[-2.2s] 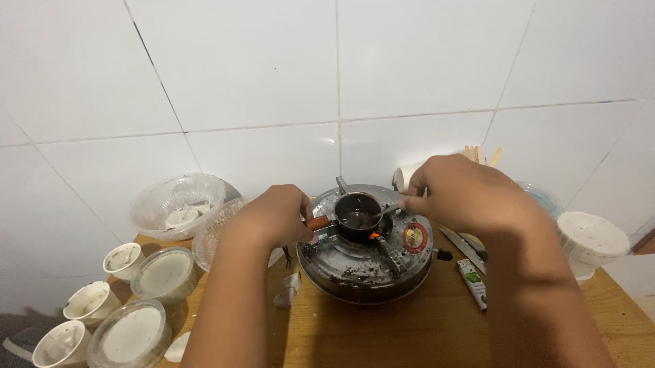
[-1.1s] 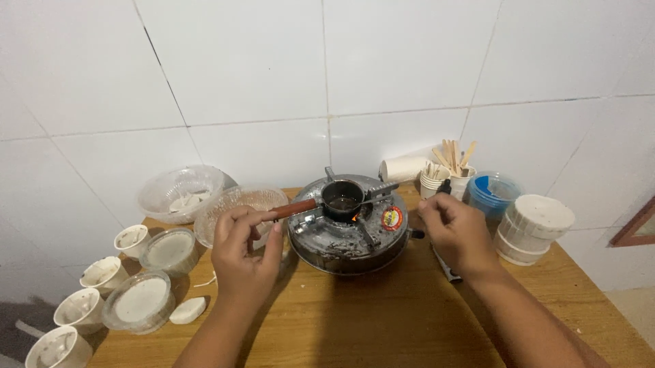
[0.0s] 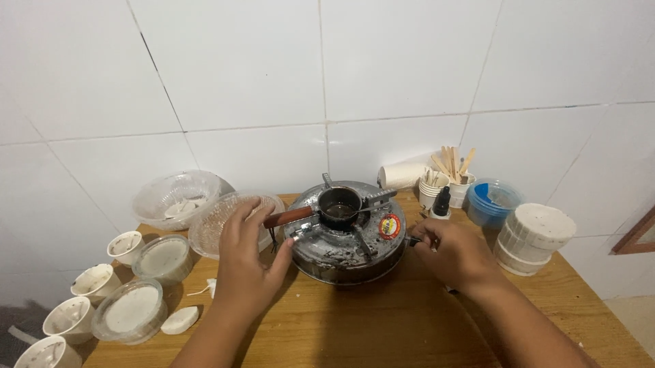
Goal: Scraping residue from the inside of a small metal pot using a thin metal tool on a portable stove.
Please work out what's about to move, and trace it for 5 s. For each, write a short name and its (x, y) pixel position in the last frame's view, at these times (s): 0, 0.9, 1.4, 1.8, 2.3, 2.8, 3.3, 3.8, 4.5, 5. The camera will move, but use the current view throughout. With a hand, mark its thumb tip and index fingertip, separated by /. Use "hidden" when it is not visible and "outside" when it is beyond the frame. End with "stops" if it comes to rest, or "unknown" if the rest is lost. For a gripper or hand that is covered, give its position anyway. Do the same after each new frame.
left hand: (288, 242)/(272, 208) (280, 237)/(262, 201) (276, 236)/(256, 200) (275, 236)/(255, 200) (276, 238)/(267, 208) (288, 241)/(274, 208) (288, 187)/(268, 156) (311, 212)/(284, 216) (303, 226)/(289, 205) (305, 227)/(294, 207)
right hand: (425, 245)/(417, 247) (422, 246)/(418, 250) (421, 246)/(413, 246) (422, 246)/(410, 239) (418, 248)/(409, 232) (423, 245)/(413, 239) (425, 202)/(413, 192) (379, 216)/(424, 214) (378, 201)/(403, 224) (388, 203)/(408, 226)

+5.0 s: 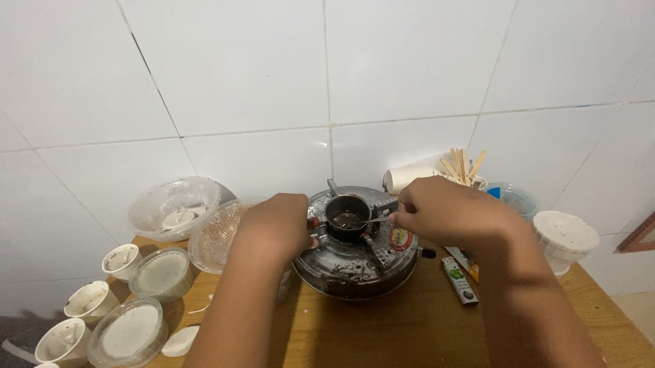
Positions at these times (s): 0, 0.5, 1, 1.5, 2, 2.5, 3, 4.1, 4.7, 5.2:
thin metal tool: (375, 220) (377, 220) (372, 213) (371, 200) (372, 216) (366, 209) (376, 211) (377, 219) stops
left hand: (311, 242)/(299, 219) (305, 248)/(284, 218) (308, 250)/(292, 215) (306, 250)/(294, 218) (309, 243)/(301, 226) (304, 235)/(301, 226) (303, 237)/(303, 227) (301, 238)/(301, 230) (301, 241)/(299, 231) (295, 238)/(298, 222)
right hand: (401, 216)/(423, 242) (405, 222)/(422, 244) (402, 218)/(415, 234) (384, 189)/(397, 203) (387, 209)/(399, 223) (375, 199)/(384, 217) (397, 206)/(408, 220) (401, 218)/(413, 232) (400, 224)/(413, 233) (418, 218)/(419, 228)

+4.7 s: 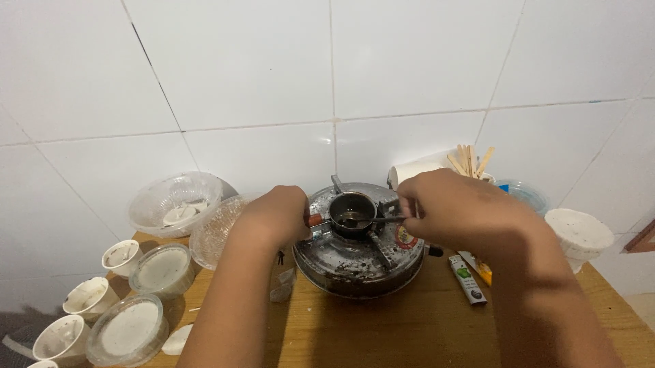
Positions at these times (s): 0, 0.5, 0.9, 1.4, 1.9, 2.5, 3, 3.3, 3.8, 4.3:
white wax piece with wick: hidden hidden hidden (215, 300) (215, 300) (226, 300) (252, 308) (284, 307) (292, 314) (361, 215)
left hand: (304, 238)/(302, 228) (298, 234)/(301, 219) (301, 208)/(287, 182) (282, 296)/(277, 299) (188, 294)/(191, 290) (225, 297)/(223, 300) (260, 314)/(253, 295) (285, 315)/(278, 308) (279, 322)/(277, 322) (343, 202)/(343, 206)
right hand: (407, 220)/(420, 230) (426, 214)/(427, 224) (413, 226)/(446, 241) (412, 235)/(451, 247) (381, 279)/(394, 263) (367, 297)/(382, 284) (366, 296)/(380, 280) (367, 296)/(382, 285) (371, 294)/(383, 275) (369, 269)/(370, 236)

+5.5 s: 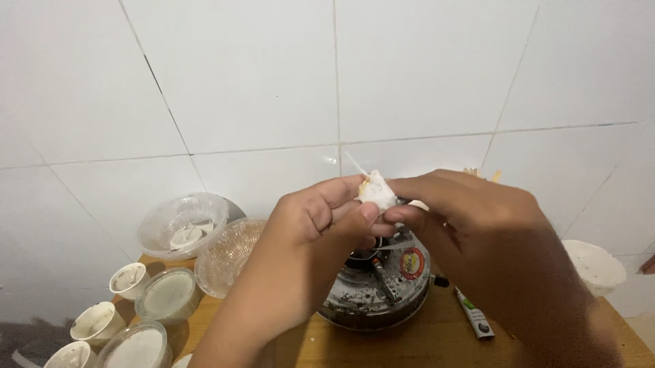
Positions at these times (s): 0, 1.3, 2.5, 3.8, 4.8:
thin metal tool: (391, 246) (391, 246) (391, 246) (391, 246) (372, 249)
white wax piece with wick: (376, 192) (360, 206) (365, 227) (362, 247) (362, 247)
small metal pot with wooden handle: (362, 254) (362, 254) (362, 254) (362, 254) (352, 245)
left hand: (382, 207)/(404, 207) (359, 218)/(374, 195) (303, 235)/(300, 218) (276, 243)/(279, 213) (308, 260)/(306, 236)
right hand: (395, 210)/(384, 191) (388, 226)/(382, 191) (376, 222)/(372, 228) (393, 248)/(420, 268) (377, 244)/(391, 275)

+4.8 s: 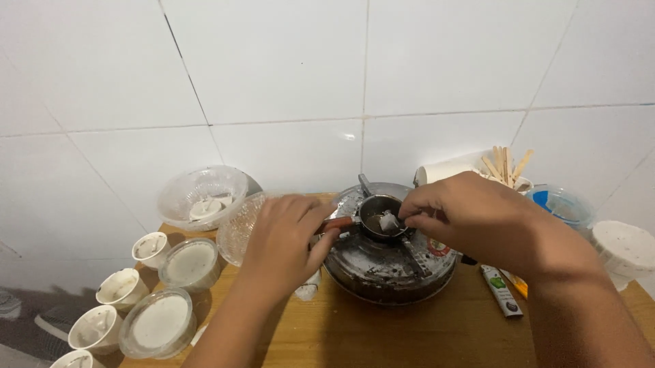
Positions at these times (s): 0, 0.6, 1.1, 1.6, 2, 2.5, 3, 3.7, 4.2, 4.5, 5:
thin metal tool: (402, 223) (412, 222) (405, 215) (388, 224) (412, 219) (415, 221) (415, 215) (413, 237) (425, 224) (424, 227) (428, 223)
left hand: (334, 233)/(333, 209) (331, 237)/(339, 219) (320, 239)/(345, 220) (321, 241)/(344, 220) (325, 237)/(345, 222) (320, 242)/(347, 221) (326, 239)/(343, 221) (326, 239)/(341, 220) (324, 237)/(344, 220) (329, 236)/(345, 220) (336, 236)/(347, 224)
right hand: (412, 216)/(426, 248) (422, 216)/(438, 228) (432, 209)/(439, 224) (393, 221)/(389, 233) (439, 221)/(433, 239) (446, 227)/(462, 241) (446, 209)/(455, 229) (435, 251)/(439, 252) (459, 227)/(454, 237) (439, 228)/(453, 246) (457, 225)/(462, 247)

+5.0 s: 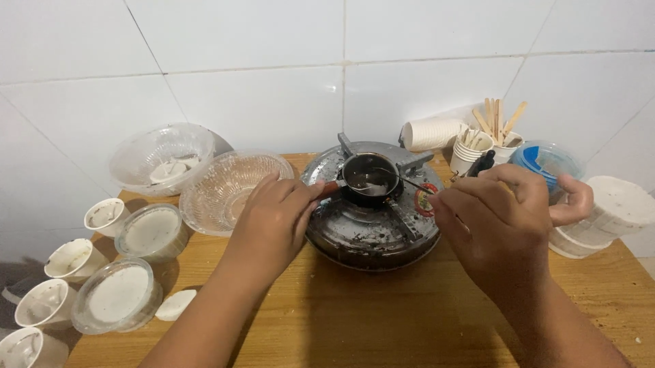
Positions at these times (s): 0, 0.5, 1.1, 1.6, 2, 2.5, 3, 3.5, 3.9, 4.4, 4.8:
thin metal tool: (411, 183) (421, 185) (414, 184) (406, 188) (405, 189) (408, 196) (411, 191) (409, 192) (411, 189) (416, 195) (417, 185)
right hand: (443, 185)/(447, 209) (455, 184)/(460, 205) (439, 185)/(451, 210) (434, 192)/(441, 214) (435, 190)/(440, 213) (419, 200)/(430, 211) (426, 195)/(448, 192) (423, 197)/(436, 207) (432, 188)/(443, 209) (450, 191)/(450, 205) (450, 184)/(450, 198)

